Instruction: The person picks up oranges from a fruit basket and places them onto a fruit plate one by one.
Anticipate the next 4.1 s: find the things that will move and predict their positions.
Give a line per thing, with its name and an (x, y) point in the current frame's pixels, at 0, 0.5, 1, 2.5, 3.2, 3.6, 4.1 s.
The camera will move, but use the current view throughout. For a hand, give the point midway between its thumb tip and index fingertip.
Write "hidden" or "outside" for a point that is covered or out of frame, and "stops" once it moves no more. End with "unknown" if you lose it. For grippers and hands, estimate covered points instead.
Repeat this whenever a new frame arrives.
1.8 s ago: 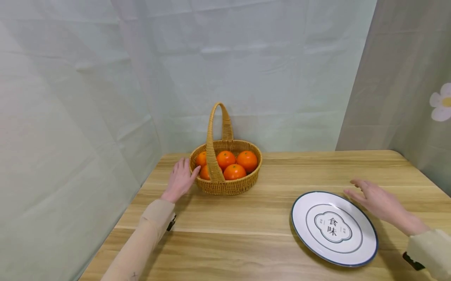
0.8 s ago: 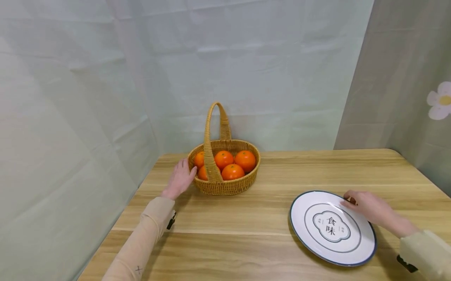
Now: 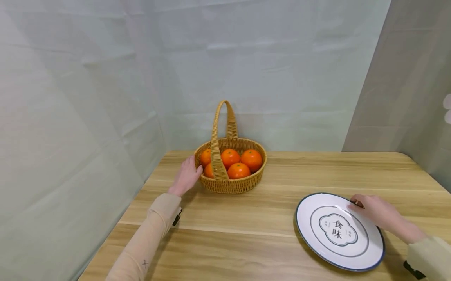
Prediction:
white plate with blue rim: (339, 230) (339, 231) (339, 231) (312, 224) (296, 222) (286, 221) (274, 221)
right hand: (343, 206) (342, 207) (343, 207) (315, 201) (299, 199) (289, 199) (276, 199)

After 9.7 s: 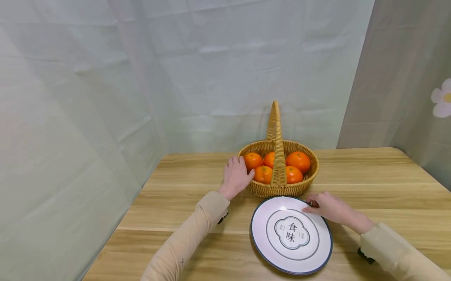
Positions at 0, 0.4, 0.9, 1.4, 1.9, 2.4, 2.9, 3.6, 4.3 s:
orange: (264, 175) (264, 175) (264, 175) (264, 175) (264, 175) (264, 175) (265, 174) (265, 172) (261, 166)
left hand: (240, 165) (247, 162) (255, 166) (258, 171) (259, 172) (261, 172) (262, 174) (263, 171) (258, 161)

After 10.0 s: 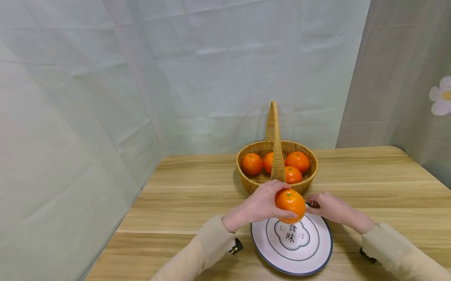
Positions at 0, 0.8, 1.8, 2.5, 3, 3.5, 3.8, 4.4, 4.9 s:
orange: (290, 206) (294, 210) (298, 212) stops
left hand: (287, 202) (291, 206) (294, 209) (293, 207) (294, 207) (295, 208) (295, 209) (293, 208) (289, 204)

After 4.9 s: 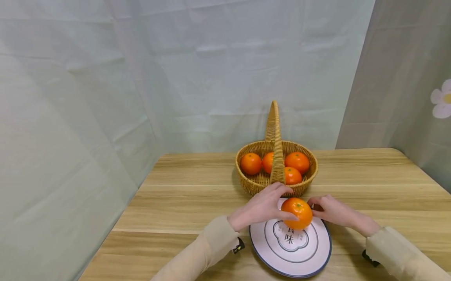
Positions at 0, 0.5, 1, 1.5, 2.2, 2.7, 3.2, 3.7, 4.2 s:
left hand: (288, 205) (282, 203) (268, 194) (253, 181) (244, 165) (243, 161) (244, 158) (245, 157) (248, 157)

